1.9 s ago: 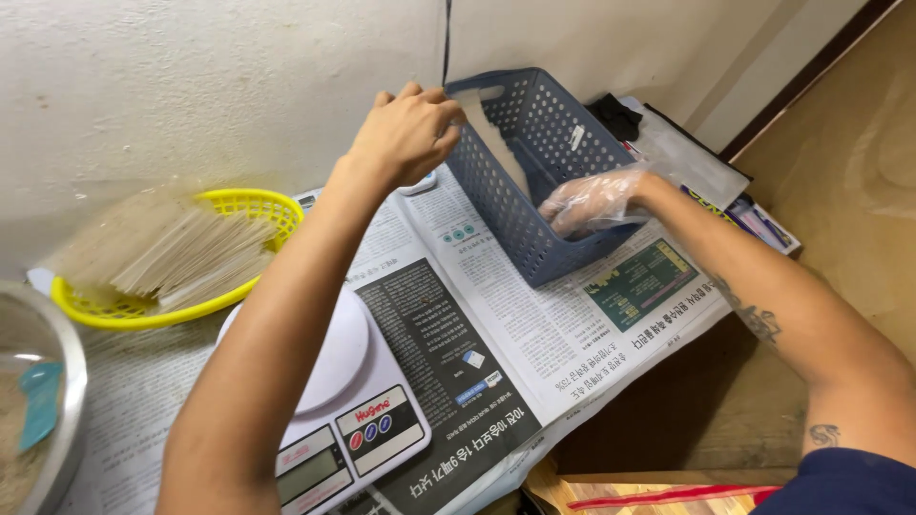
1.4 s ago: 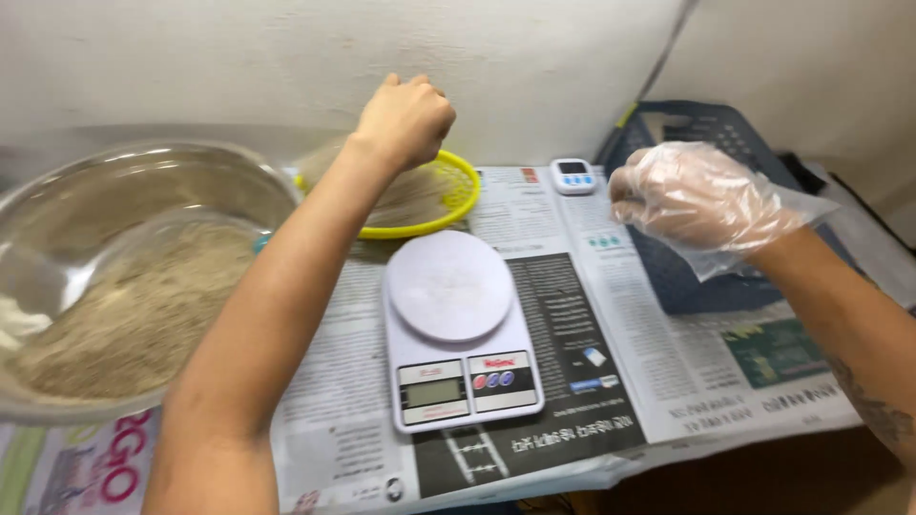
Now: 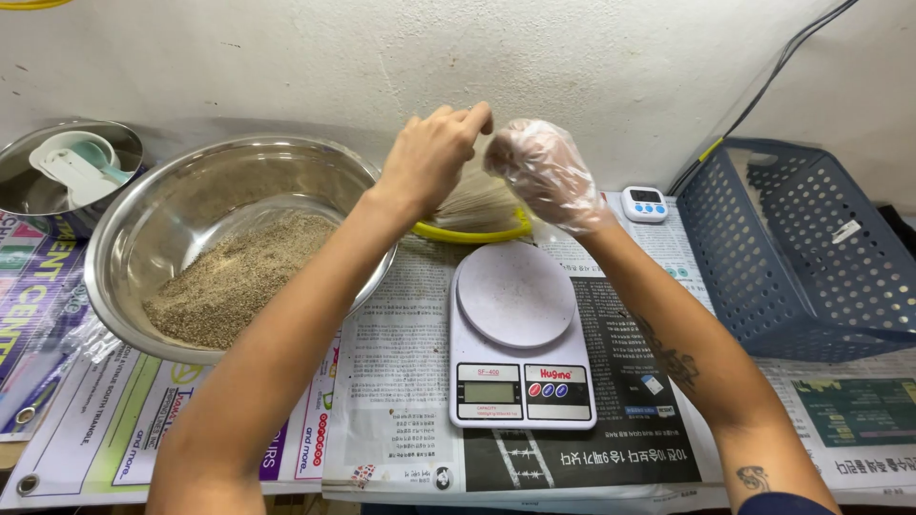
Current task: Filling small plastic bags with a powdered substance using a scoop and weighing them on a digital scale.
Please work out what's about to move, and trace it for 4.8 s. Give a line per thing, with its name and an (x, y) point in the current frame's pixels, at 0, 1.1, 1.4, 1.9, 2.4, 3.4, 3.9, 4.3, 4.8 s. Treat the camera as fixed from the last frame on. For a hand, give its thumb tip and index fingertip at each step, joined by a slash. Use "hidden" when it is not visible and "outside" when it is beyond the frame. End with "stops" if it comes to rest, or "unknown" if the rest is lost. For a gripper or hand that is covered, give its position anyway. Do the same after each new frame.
small clear plastic bag: hidden (503, 265) (495, 275) (502, 276) (501, 275) (509, 273) (497, 280) (500, 280) (484, 294)
left hand: (466, 156)/(481, 129) (495, 258)/(469, 267) (497, 271)/(467, 284) (502, 277)/(475, 286) (498, 276)/(475, 286) (502, 274)/(502, 272) (488, 282)/(494, 256) (483, 278)/(491, 259) (470, 279)/(484, 278)
right hand: (490, 164)/(492, 162) (518, 288)/(515, 275) (512, 293)/(505, 282) (520, 293)/(514, 280) (519, 290)/(508, 282) (517, 287)/(515, 267) (524, 280)/(518, 275) (523, 290)/(523, 278) (507, 300)/(495, 293)

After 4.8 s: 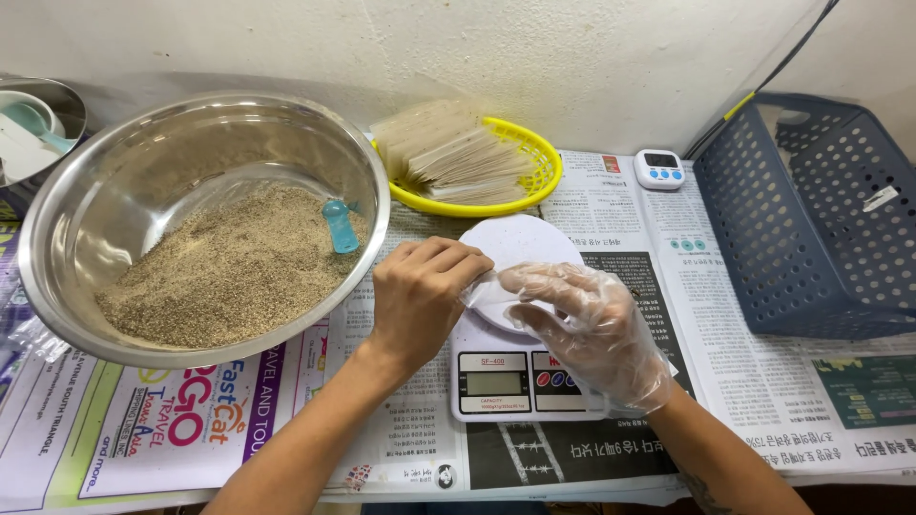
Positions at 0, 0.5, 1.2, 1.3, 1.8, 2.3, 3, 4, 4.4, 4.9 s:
small clear plastic bag: (487, 290) (509, 267) (493, 280) (493, 292) (497, 300) (505, 314) (492, 281) (139, 135) (139, 151) (120, 146)
translucent blue measuring scoop: (341, 226) (341, 226) (341, 226) (341, 226) (341, 226) (341, 226) (341, 226) (321, 242) (310, 213) (323, 183)
left hand: (469, 269)/(485, 268) (492, 263)/(503, 252) (479, 263)/(482, 263) (479, 268)/(482, 272) (483, 252)/(483, 270) (504, 265)/(499, 284) (478, 270)/(463, 266) (136, 160)/(124, 172) (141, 169)/(119, 183) (115, 154)/(103, 180)
right hand: (515, 304)/(501, 294) (558, 295)/(543, 299) (498, 316)/(479, 287) (485, 328)/(466, 290) (479, 366)/(457, 297) (461, 370)/(451, 279) (514, 305)/(495, 291) (305, 291)/(300, 235) (313, 211)/(315, 222) (310, 140)/(356, 157)

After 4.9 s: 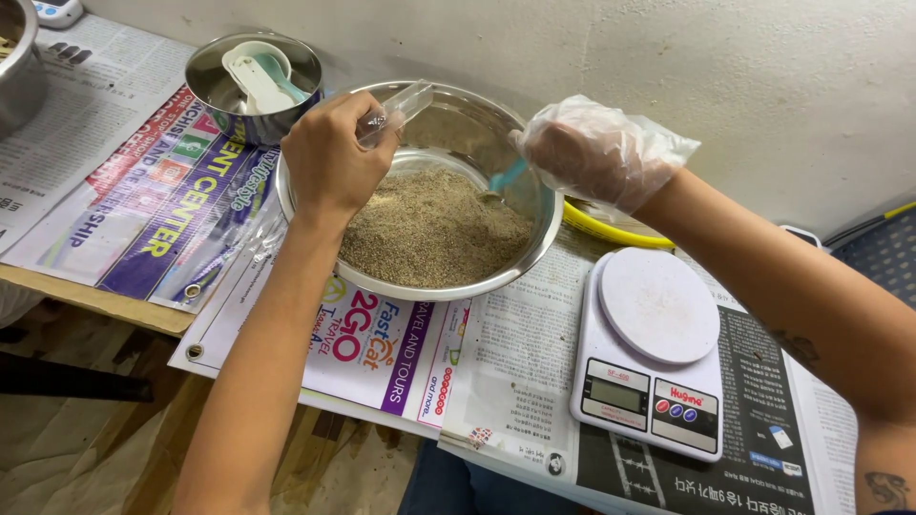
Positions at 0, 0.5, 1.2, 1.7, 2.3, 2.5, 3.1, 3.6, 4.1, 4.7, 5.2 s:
small clear plastic bag: (402, 107) (412, 120) (425, 139) (415, 131) (433, 151) (429, 147) (431, 151) (421, 136) (408, 124) (412, 126) (375, 92)
translucent blue measuring scoop: (505, 177) (463, 145) (523, 204) (465, 163) (490, 162) (497, 190) (532, 161) (494, 111) (440, 66) (458, 58) (517, 134)
left hand: (397, 113)/(379, 130) (407, 127)/(392, 143) (423, 146)/(406, 159) (414, 141)/(399, 156) (422, 159)/(409, 169) (416, 159)/(406, 169) (421, 164)/(407, 167) (444, 165)/(410, 164) (371, 106)/(432, 153) (368, 101)/(434, 157) (329, 76)/(413, 114)
right hand: (522, 139)/(553, 162) (487, 126)/(528, 147) (557, 180)/(573, 188) (481, 141)/(487, 159) (512, 191)/(513, 189) (514, 193)/(509, 186) (584, 140)/(569, 138) (557, 94)/(545, 96) (516, 30)/(490, 39) (528, 28)/(514, 36) (575, 122)/(565, 126)

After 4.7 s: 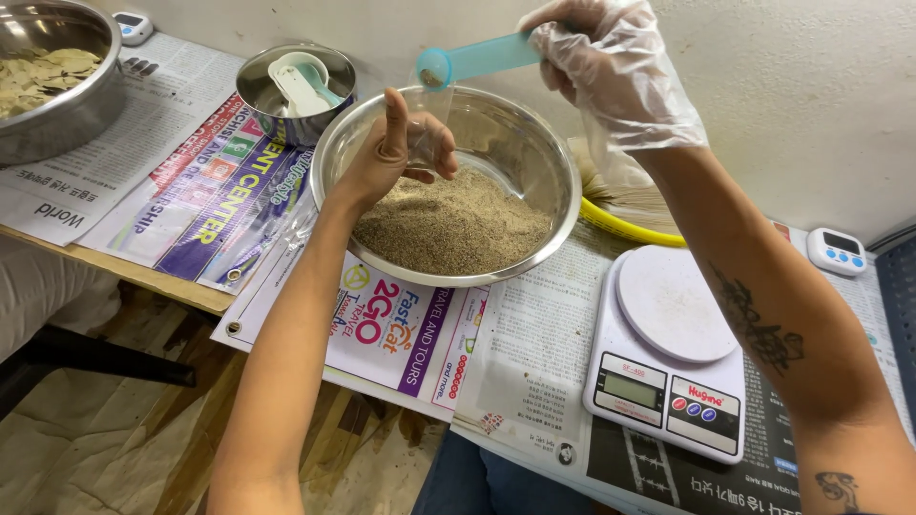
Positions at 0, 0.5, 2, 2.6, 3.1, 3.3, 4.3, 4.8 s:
small clear plastic bag: (428, 122) (395, 90) (659, 241) (683, 251) (672, 272) (678, 259) (646, 271) (649, 266)
translucent blue measuring scoop: (475, 60) (535, 133) (527, 211) stops
left hand: (386, 97)/(450, 152) (352, 75)/(430, 111) (709, 179)/(697, 242) (685, 257)/(678, 244) (673, 277)/(664, 290) (677, 276)/(664, 299) (647, 256)/(641, 273) (644, 252)/(646, 261)
right hand: (537, 28)/(523, 35) (587, 119)/(577, 122) (638, 268)/(630, 245) (695, 267)/(683, 260) (674, 291)/(669, 276) (677, 288)/(666, 282) (735, 282)/(686, 279) (808, 249)/(745, 241)

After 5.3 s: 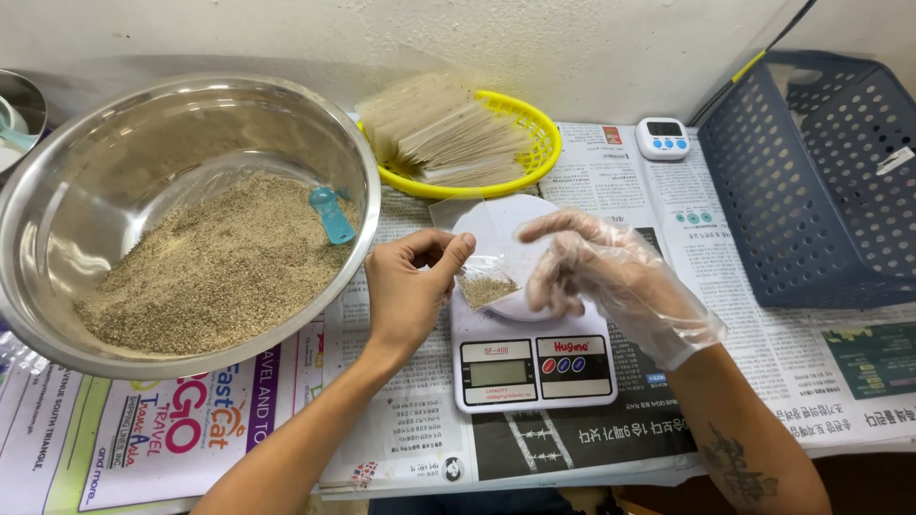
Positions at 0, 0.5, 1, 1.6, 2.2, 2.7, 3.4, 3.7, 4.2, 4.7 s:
small clear plastic bag: (477, 259) (482, 254) (476, 255) (506, 259) (522, 243) (514, 239) (520, 260) (527, 250) (519, 243) (526, 252)
left hand: (471, 236)/(472, 257) (471, 239)/(472, 256) (469, 238)/(469, 257) (505, 224)/(502, 226) (530, 250)/(517, 220) (526, 267)/(520, 242) (522, 264)/(516, 249) (534, 275)/(520, 242) (522, 271)/(509, 233) (524, 276)/(512, 240)
right hand: (555, 240)/(522, 237) (541, 253)/(514, 228) (584, 203)/(563, 179) (521, 267)/(521, 238) (532, 265)/(551, 201) (542, 256)/(549, 211) (531, 277)/(526, 260) (545, 269)/(544, 280) (606, 206)/(576, 232) (603, 203)/(576, 208)

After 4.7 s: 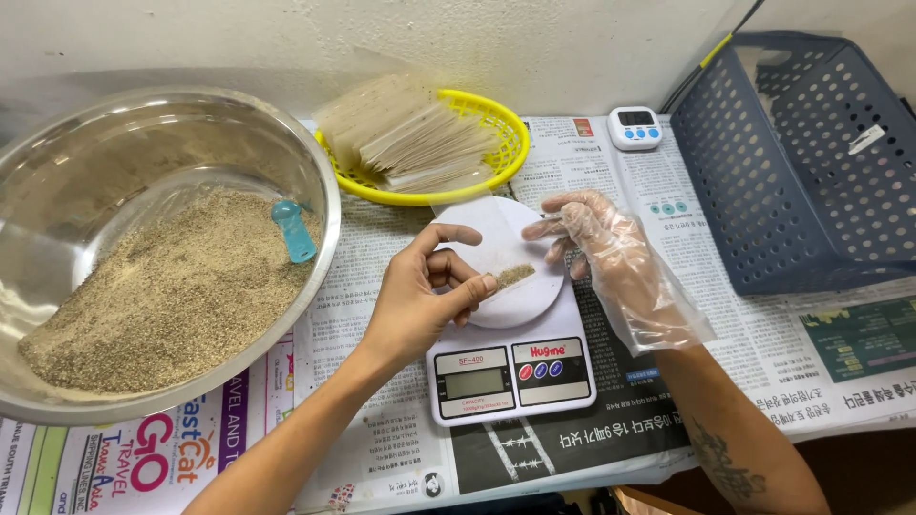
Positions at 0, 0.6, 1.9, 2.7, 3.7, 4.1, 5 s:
small clear plastic bag: (494, 256) (502, 267) (484, 248) (471, 263) stops
left hand: (491, 284)/(477, 245) (498, 288)/(493, 256) (486, 279)/(497, 298) (469, 259)/(444, 205) (461, 263)/(463, 236) (471, 264)/(464, 239) (451, 254)/(431, 215)
right hand: (566, 204)/(542, 209) (516, 264)/(512, 232) (519, 274)/(503, 295) (529, 260)/(522, 244) (518, 379)/(517, 351) (489, 285)/(486, 243) (520, 256)/(516, 237)

